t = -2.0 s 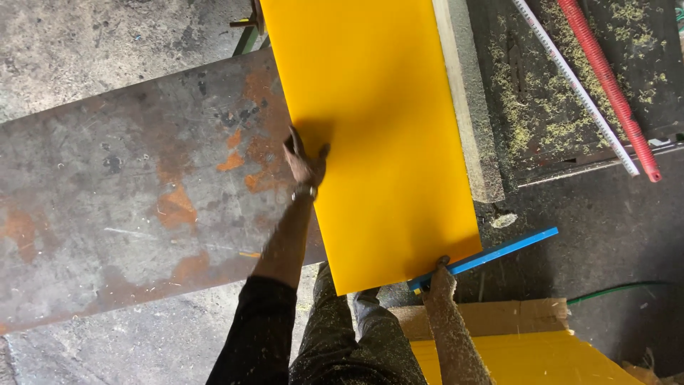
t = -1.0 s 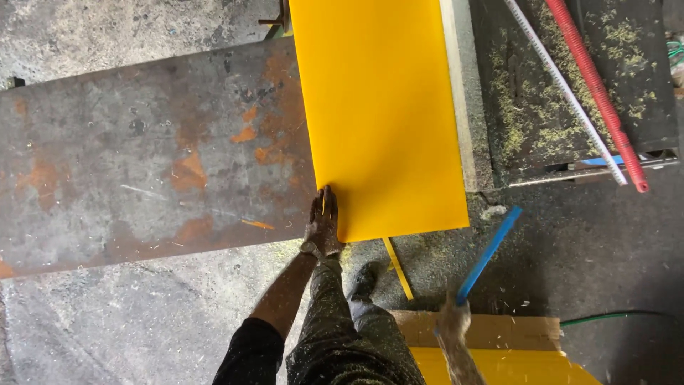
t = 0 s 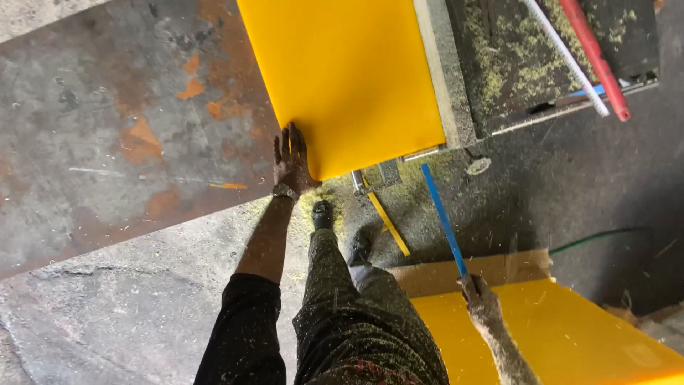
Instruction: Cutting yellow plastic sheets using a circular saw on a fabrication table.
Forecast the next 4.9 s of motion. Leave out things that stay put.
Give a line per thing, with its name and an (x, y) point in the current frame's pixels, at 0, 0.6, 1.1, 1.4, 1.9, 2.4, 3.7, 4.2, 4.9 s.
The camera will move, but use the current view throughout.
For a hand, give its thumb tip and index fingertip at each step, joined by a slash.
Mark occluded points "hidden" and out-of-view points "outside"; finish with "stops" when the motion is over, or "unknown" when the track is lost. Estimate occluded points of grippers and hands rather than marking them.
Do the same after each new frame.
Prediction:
large yellow plastic sheet: (342, 75) (339, 65) (335, 38) (329, 31) (326, 25) (321, 14) outside outside outside
blue push stick: (447, 227) (450, 195) (444, 160) (444, 152) (442, 131) (439, 116) (420, 56) outside outside
rusty metal sliding table: (134, 123) (140, 100) (126, 74) (113, 67) (112, 52) (106, 41) outside outside (95, 7)
left hand: (318, 179)/(300, 130) (317, 148)/(295, 105) (311, 141)/(290, 89) (309, 129)/(284, 78) (306, 115)/(282, 61) (304, 110)/(277, 48) (286, 74)/(253, 5) (285, 65)/outside (233, 77)/(203, 6)
right hand: (465, 281)/(462, 281) (465, 245)/(460, 259) (459, 209)/(455, 229) (457, 200)/(454, 220) (455, 178)/(452, 198) (450, 156)/(449, 182) (430, 103)/(430, 132) (411, 42)/(412, 74) (303, 53)/(320, 68)

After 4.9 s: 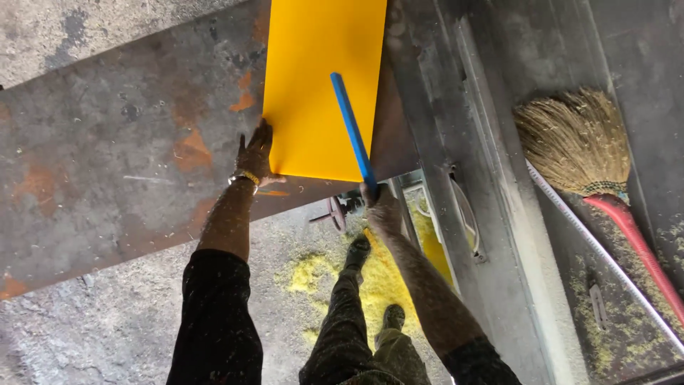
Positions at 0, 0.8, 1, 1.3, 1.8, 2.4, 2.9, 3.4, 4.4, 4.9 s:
large yellow plastic sheet: (324, 88) (314, 97) (319, 123) (315, 158) (337, 180) (342, 211) (361, 235) (364, 271) (390, 334) (419, 376)
blue push stick: (354, 134) (304, 146) (299, 198) (321, 283) (348, 297) (359, 315) (414, 323) (397, 353) outside outside
rusty metal sliding table: (182, 137) (165, 170) (165, 170) (165, 170) (187, 188) (201, 201) (221, 227) (228, 254) (216, 278) (216, 278)
left hand: (285, 185)/(270, 125) (282, 167)/(255, 143) (281, 215)/(257, 194) (300, 299)/(284, 282) (254, 242)/(265, 235) (254, 264)/(262, 252) (266, 299)/(276, 288) (273, 339)/(280, 325) outside/(340, 382) outside
right hand: (361, 185)/(372, 194) (319, 194)/(340, 182) (321, 242)/(333, 229) (362, 304)/(372, 290) (384, 329)/(399, 323) (386, 355)/(408, 337) (433, 370)/(449, 368) outside outside outside

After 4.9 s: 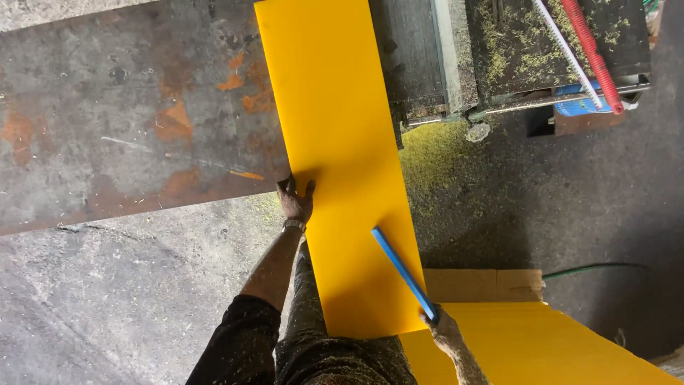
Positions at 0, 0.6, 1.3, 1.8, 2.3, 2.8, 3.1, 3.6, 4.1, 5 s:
large yellow plastic sheet: (344, 166) (383, 152) (394, 135) (391, 131) (385, 125) (384, 119) (385, 114) (384, 108) (382, 102) (378, 87)
blue push stick: (406, 275) (493, 296) (486, 293) (481, 292) (476, 287) (473, 282) (472, 277) (470, 271) (470, 266) (465, 241)
rusty metal sliding table: (160, 107) (160, 107) (160, 107) (165, 109) (165, 109) (166, 113) (167, 115) (166, 119) (165, 127) (166, 136)
left hand: (312, 182)/(294, 171) (351, 166)/(335, 146) (361, 134)/(343, 123) (356, 124)/(336, 111) (353, 120)/(334, 106) (352, 116)/(333, 103) (352, 113)/(333, 102) (350, 107)/(331, 96) (349, 97)/(331, 86) (344, 82)/(326, 72)
right hand: (420, 315)/(426, 312) (465, 306)/(462, 304) (471, 288)/(458, 282) (462, 285)/(452, 283) (457, 281)/(448, 278) (457, 276)/(447, 275) (456, 272)/(447, 273) (454, 267)/(445, 264) (454, 260)/(445, 262) (449, 236)/(441, 234)

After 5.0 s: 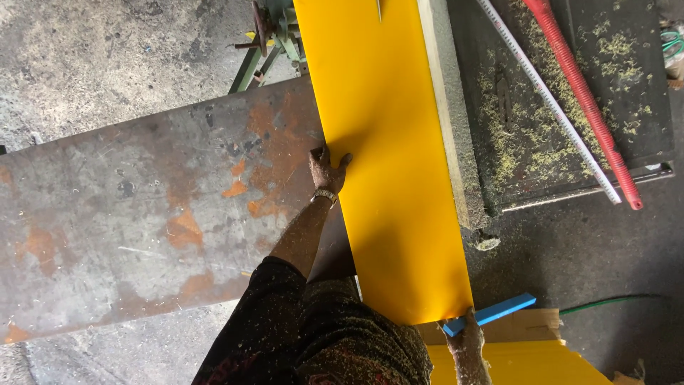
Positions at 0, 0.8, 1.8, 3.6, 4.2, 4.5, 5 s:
large yellow plastic sheet: (386, 155) (388, 148) (396, 191) (388, 124) (401, 142) (402, 138) (396, 122)
blue push stick: (489, 313) (497, 292) (502, 301) (489, 267) (475, 256) (470, 234) (469, 219)
rusty metal sliding table: (176, 209) (178, 196) (188, 207) (165, 205) (189, 162) (189, 156) (173, 152)
left hand: (350, 159)/(329, 147) (346, 132)/(322, 115) (385, 286)/(367, 246) (384, 241)/(360, 188) (378, 209)/(360, 159) (380, 202)/(361, 152) (376, 188)/(352, 141)
right hand: (472, 308)/(464, 301) (472, 285)/(463, 284) (476, 306)/(468, 308) (515, 341)/(507, 325) (492, 307)/(487, 322) (483, 284)/(478, 300) (483, 272)/(479, 290)

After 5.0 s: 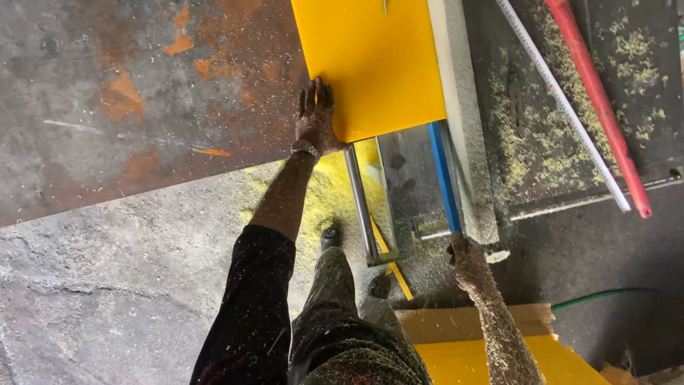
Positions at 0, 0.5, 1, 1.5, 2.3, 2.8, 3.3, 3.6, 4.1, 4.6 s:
large yellow plastic sheet: (374, 64) (375, 50) (370, 33) (359, 11) outside outside outside outside (261, 10) (262, 57)
blue push stick: (446, 182) (447, 170) (438, 141) (434, 112) outside (397, 142) (306, 119) (271, 54) (265, 95) (269, 179)
rusty metal sliding table: (128, 83) (129, 68) (124, 47) (114, 29) outside (134, 29) (115, 16) stops
narrow yellow plastic strip: hidden hidden hidden (408, 6) outside hidden hidden hidden hidden hidden
left hand: (350, 142)/(326, 83) (349, 127)/(327, 69) (342, 104)/(317, 39) (337, 79)/(310, 10) (334, 56)/outside (292, 86)/(271, 26) (288, 84)/(258, 26) (275, 83)/(243, 31) (241, 119)/(227, 86) (243, 206)/(232, 180)
right hand: (455, 236)/(450, 257) (456, 219)/(452, 242) (446, 193)/(440, 214) (444, 164)/(439, 189) (436, 14)/(430, 51) (420, 221)/(415, 231) (302, 175)/(312, 187) (269, 112)/(288, 112) (294, 124)/(294, 126) (298, 197)/(303, 196)

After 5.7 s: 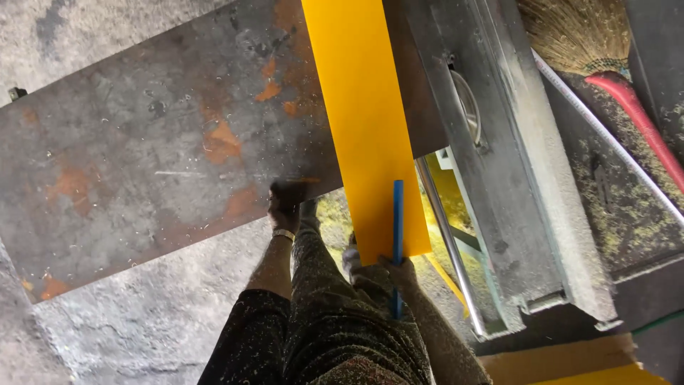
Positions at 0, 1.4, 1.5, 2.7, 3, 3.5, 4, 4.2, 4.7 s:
large yellow plastic sheet: (364, 128) (397, 192) (400, 198) (467, 212) (468, 211) (468, 210) (468, 208) (468, 205) (463, 197)
blue push stick: (398, 248) (445, 316) (455, 331) (514, 360) (517, 355) (516, 351) (514, 348) (515, 344) (513, 338)
rusty metal sliding table: (205, 137) (216, 196) (217, 193) (217, 193) (217, 193) (217, 193) (220, 192) (220, 193) (219, 199)
left hand: (271, 195)/(276, 184) (297, 259)/(301, 257) (317, 262)/(308, 266) (451, 213)/(433, 188) (450, 206)/(430, 182) (449, 201)/(426, 177) (449, 194)/(426, 171) (447, 191)/(427, 168) (443, 181)/(419, 158)
right hand: (380, 256)/(385, 258) (428, 323)/(431, 328) (435, 332)/(439, 339) (494, 360)/(496, 366) (497, 356)/(502, 364) (495, 353)/(500, 362) (494, 350)/(496, 355) (493, 348)/(495, 354) (490, 340)/(494, 349)

